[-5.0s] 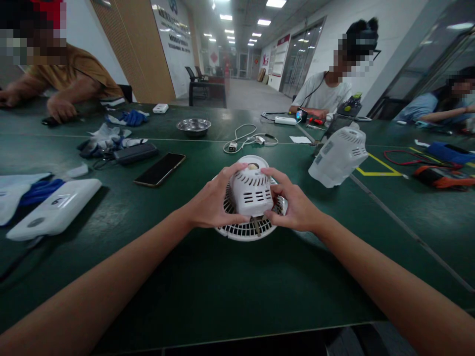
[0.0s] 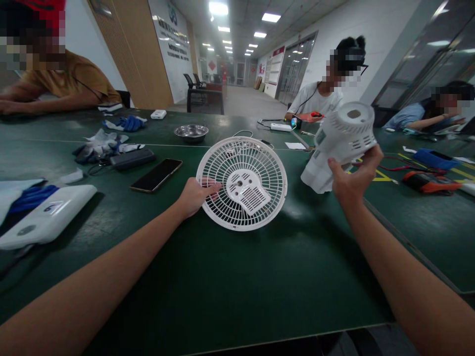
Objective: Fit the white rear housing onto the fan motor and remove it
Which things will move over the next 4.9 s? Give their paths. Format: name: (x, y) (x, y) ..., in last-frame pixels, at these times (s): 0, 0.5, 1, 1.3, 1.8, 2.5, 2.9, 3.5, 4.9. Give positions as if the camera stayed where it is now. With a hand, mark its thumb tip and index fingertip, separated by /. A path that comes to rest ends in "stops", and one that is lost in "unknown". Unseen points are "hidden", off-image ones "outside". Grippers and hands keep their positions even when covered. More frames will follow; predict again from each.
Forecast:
white fan grille with motor: (241, 184) (242, 183) (242, 183) (242, 183) (246, 185) (236, 205) (236, 205) (237, 210) (237, 219)
white domed rear motor housing: hidden (277, 173) (271, 169) (271, 169) (271, 169) (271, 169) (272, 172) (250, 180) (245, 188)
tall white plastic fan body shell: (335, 150) (328, 163) stops
left hand: (222, 186)/(219, 186) (222, 186)/(219, 186) (221, 184)/(219, 186) (220, 183)/(218, 186) (186, 158)/(211, 177) (217, 179)/(223, 182) (218, 180)/(224, 182) (219, 179)/(223, 180) (235, 210)/(237, 187)
right hand: (327, 160)/(363, 141) (275, 188)/(286, 174) (280, 180)/(277, 174) (263, 189)/(253, 186) (276, 187)/(281, 175) (265, 198)/(269, 182) (273, 186)/(286, 167) (261, 201)/(273, 167) (255, 211)/(258, 171)

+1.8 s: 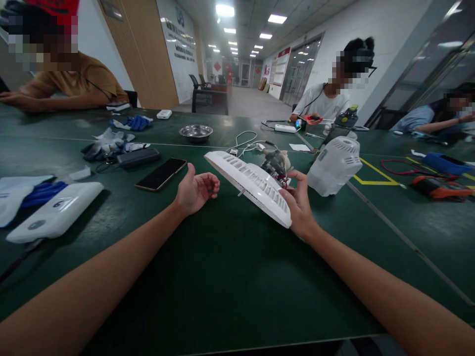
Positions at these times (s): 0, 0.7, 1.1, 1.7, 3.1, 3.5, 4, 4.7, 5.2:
white fan grille with motor: (249, 186) (239, 206) (239, 206) (240, 211) (239, 220) (239, 220) (244, 215) (249, 213) (249, 213)
white domed rear motor housing: (275, 171) (275, 171) (276, 174) (254, 181) (249, 189) (248, 189) (253, 187) (253, 189) (252, 191)
left hand: (191, 158)/(215, 178) (221, 179)/(227, 183) (221, 181)/(227, 183) (223, 180)/(227, 180) (238, 211)/(241, 188) (239, 212)/(240, 186) (237, 203)/(239, 183) (246, 219)/(240, 163) (243, 223)/(242, 169)
right hand: (280, 190)/(286, 177) (269, 200)/(273, 184) (277, 187)/(290, 169) (265, 202)/(277, 169) (258, 213)/(262, 172) (258, 212)/(263, 175) (259, 214)/(268, 179) (261, 221)/(266, 171) (262, 223)/(262, 177)

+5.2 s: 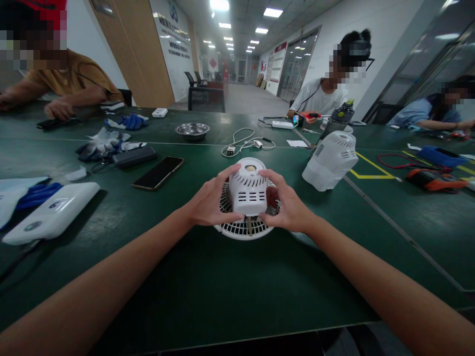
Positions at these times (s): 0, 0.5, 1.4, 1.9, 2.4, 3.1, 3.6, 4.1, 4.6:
white fan grille with motor: (246, 210) (246, 210) (240, 196) (248, 181) (248, 182) (242, 179) stops
white domed rear motor housing: (249, 187) (254, 185) (268, 168) (266, 182) (276, 175) (292, 176) (292, 176) hidden hidden
tall white plastic fan body shell: (330, 161) (330, 161) (330, 161) (330, 161) (330, 161) (331, 161) (319, 156) (308, 151) (331, 152)
left hand: (241, 218)/(238, 165) (239, 206)/(239, 167) (198, 162)/(213, 165) (226, 182)/(226, 182) (228, 186)/(224, 185) (221, 185)/(219, 182) stops
right hand: (260, 218)/(258, 173) (249, 215)/(264, 167) (267, 190)/(282, 159) (272, 179)/(256, 187) (279, 176)/(282, 162) (328, 165)/(357, 146) unknown

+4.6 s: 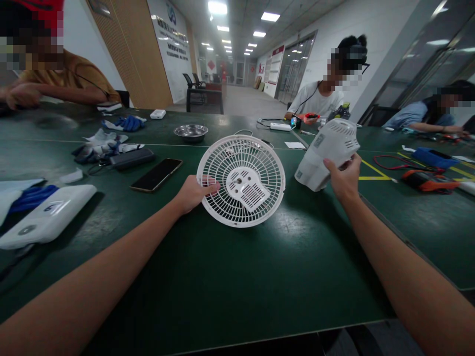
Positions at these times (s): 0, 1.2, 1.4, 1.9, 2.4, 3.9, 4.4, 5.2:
white fan grille with motor: (241, 181) (242, 181) (242, 182) (241, 182) (246, 176) (235, 202) (237, 209) (237, 219)
white domed rear motor housing: hidden (280, 174) (277, 173) (276, 171) (276, 171) (274, 169) (253, 176) (247, 190)
left hand: (220, 186)/(218, 185) (219, 187)/(218, 185) (219, 187)/(217, 186) (220, 186)/(218, 186) (218, 176)/(217, 174) (216, 177)/(218, 178) (217, 177)/(218, 181) (235, 211)/(237, 188)
right hand: (324, 162)/(345, 151) (277, 182)/(288, 171) (275, 187)/(287, 177) (268, 183)/(257, 189) (272, 181)/(270, 171) (289, 169)/(286, 168) (266, 196)/(277, 163) (257, 216)/(259, 173)

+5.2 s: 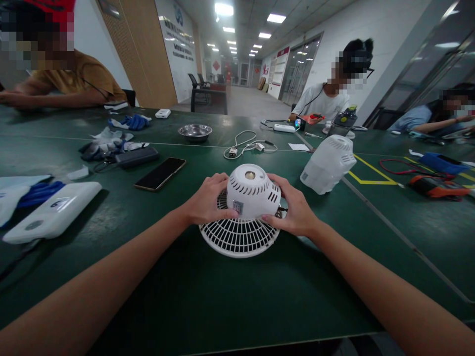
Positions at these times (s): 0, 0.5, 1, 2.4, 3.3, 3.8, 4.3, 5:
white fan grille with motor: (240, 221) (240, 221) (240, 221) (248, 209) (249, 215) (249, 215) (249, 215) (243, 204)
white domed rear motor housing: (252, 192) (252, 191) (253, 191) (255, 189) (253, 194) (254, 196) (254, 194) (263, 182)
left hand: (239, 212)/(240, 190) (241, 214)/(242, 190) (241, 213)/(242, 193) (237, 200)/(241, 175) (243, 225)/(241, 166) (237, 234)/(243, 172) (241, 223)/(242, 173) (211, 172)/(219, 169)
right hand: (261, 218)/(264, 175) (260, 215)/(262, 174) (261, 215)/(262, 174) (260, 214)/(268, 171) (262, 225)/(263, 177) (263, 227)/(264, 180) (258, 229)/(266, 170) (265, 209)/(282, 161)

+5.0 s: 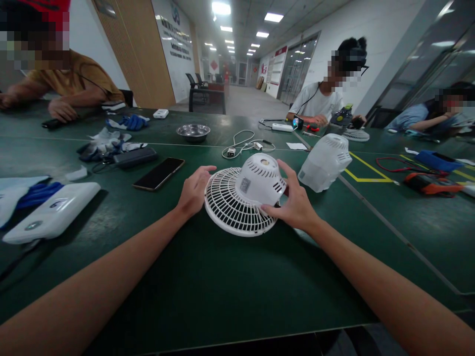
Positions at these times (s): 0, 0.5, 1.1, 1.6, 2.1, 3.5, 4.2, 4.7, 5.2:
white fan grille with motor: (240, 202) (247, 184) (241, 184) (236, 181) (237, 181) (237, 182) (239, 181) (244, 181) (246, 192)
white domed rear motor housing: (260, 180) (265, 187) (295, 171) (292, 177) (292, 177) hidden (274, 173) hidden hidden
tall white plastic fan body shell: (325, 163) (325, 163) (325, 163) (328, 163) (344, 140) (339, 152) (329, 164) stops
left hand: (209, 171)/(217, 168) (226, 180)/(226, 181) (222, 181)/(217, 181) (220, 180)/(214, 181) (220, 180)/(215, 180) (220, 180)/(216, 180) (220, 178)/(216, 181) (220, 176)/(217, 178) (202, 163)/(217, 176)
right hand: (262, 207)/(278, 160) (274, 188)/(256, 181) (287, 184)/(299, 162) (323, 170)/(349, 151) (325, 157)/(355, 148) (338, 159)/(377, 139) (276, 183)/(285, 171) (269, 188)/(260, 183) (268, 194)/(284, 172)

